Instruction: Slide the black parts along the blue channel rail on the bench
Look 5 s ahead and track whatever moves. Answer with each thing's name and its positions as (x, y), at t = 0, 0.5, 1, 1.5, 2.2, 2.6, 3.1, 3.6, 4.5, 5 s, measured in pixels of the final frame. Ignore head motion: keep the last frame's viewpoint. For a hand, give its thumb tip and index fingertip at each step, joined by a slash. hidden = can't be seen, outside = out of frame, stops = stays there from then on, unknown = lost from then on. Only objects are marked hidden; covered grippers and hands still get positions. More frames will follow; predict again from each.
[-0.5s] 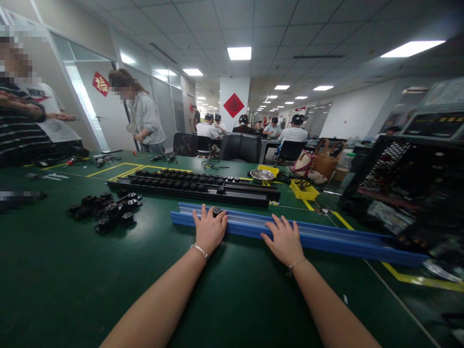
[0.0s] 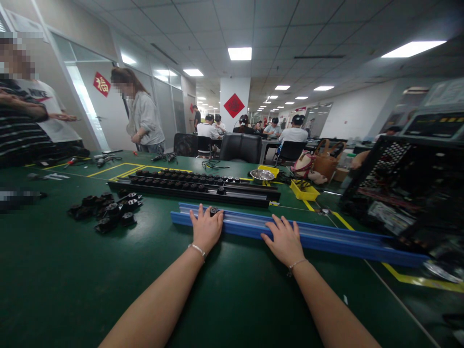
small black plastic part: (214, 211) (211, 211) (210, 210) (208, 209) (206, 210) (205, 209) (203, 209) (202, 209) (200, 208) (195, 208)
left hand: (222, 216)/(223, 211) (219, 216)/(220, 210) (217, 215)/(218, 210) (214, 215)/(216, 210) (213, 214)/(215, 210) (212, 214)/(214, 210) (210, 214)/(212, 210) (209, 214)/(212, 209) (206, 212)/(208, 209) (202, 211)/(204, 208)

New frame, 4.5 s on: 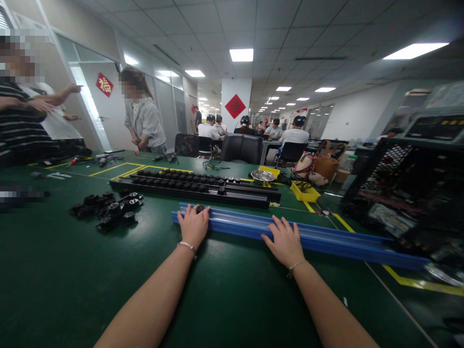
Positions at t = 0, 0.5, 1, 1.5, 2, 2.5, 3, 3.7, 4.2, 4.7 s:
small black plastic part: (200, 208) (195, 208) (195, 208) (194, 208) (192, 207) (192, 207) (192, 207) (191, 207) (188, 207) (187, 206)
left hand: (206, 213)/(209, 209) (202, 211)/(204, 208) (201, 211)/(204, 208) (200, 211)/(203, 208) (198, 210)/(201, 208) (198, 210)/(201, 208) (198, 210)/(201, 208) (198, 210)/(200, 207) (195, 209)/(197, 207) (193, 209)/(195, 206)

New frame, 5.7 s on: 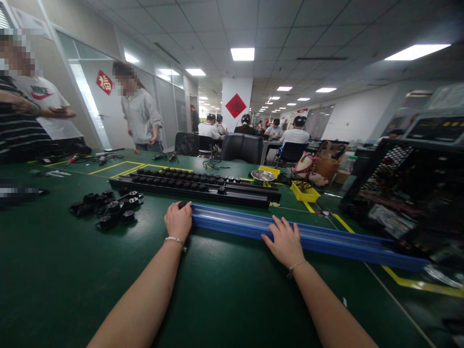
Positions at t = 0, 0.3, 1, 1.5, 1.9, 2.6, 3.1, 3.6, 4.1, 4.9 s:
small black plastic part: (182, 205) (181, 204) (180, 205) (179, 205) (178, 205) (176, 204) (175, 204) (163, 200) (151, 196) hidden

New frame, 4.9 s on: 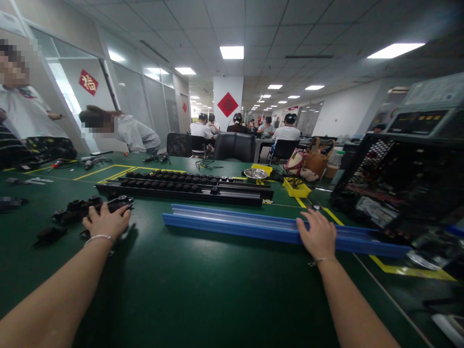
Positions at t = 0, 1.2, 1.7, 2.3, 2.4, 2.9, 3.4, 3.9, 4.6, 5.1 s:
small black plastic part: (384, 237) (372, 237) (370, 235) (365, 235) (363, 235) (356, 233) (353, 234) (349, 233) (340, 232) (338, 232)
left hand: (131, 209)/(126, 206) (201, 214)/(205, 207) (201, 213)/(205, 207) unknown
right hand: (301, 221)/(303, 215) (364, 233)/(381, 231) (365, 234)/(374, 227) (360, 233)/(365, 226) (359, 233)/(363, 227) (352, 231)/(355, 227) (349, 229)/(351, 227) (344, 228)/(345, 226) (335, 228)/(337, 226) (334, 227)/(335, 225)

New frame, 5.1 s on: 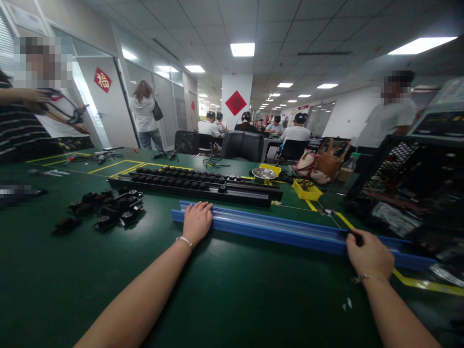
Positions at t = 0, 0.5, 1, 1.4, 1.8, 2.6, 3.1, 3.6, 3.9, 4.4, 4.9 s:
small black plastic part: (356, 239) (356, 237) (354, 237) (349, 237) (345, 235) (338, 233) (325, 231) (321, 229) (319, 229) (316, 229) (315, 228)
right hand: (351, 233)/(352, 232) (348, 234)/(351, 232) (346, 234)/(350, 232) (340, 232)/(344, 231) (336, 231)/(340, 230) (330, 231)/(332, 229) (319, 229)/(321, 227) (315, 228)/(316, 226) (314, 228)/(315, 225) (311, 227)/(313, 224) (312, 227)/(312, 222)

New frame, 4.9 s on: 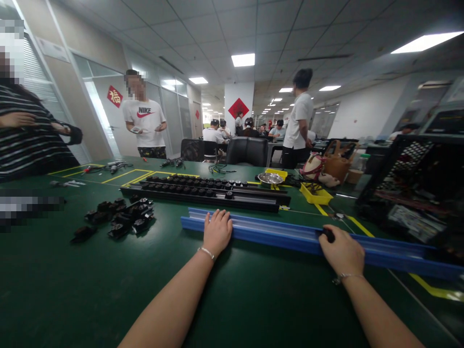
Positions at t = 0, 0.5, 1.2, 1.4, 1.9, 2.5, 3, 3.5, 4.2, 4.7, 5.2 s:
small black plastic part: (328, 234) (324, 235) (321, 235) (319, 235) (316, 235) (313, 234) (311, 234) (304, 233) (299, 232) stops
right hand: (324, 233)/(324, 227) (319, 233)/(321, 227) (315, 233)/(317, 226) (313, 232)/(315, 226) (310, 232)/(311, 227) (308, 232)/(308, 227) (305, 230)/(304, 226) (300, 230)/(298, 225) (297, 232)/(294, 223) (295, 231)/(297, 226) (293, 232)/(294, 225)

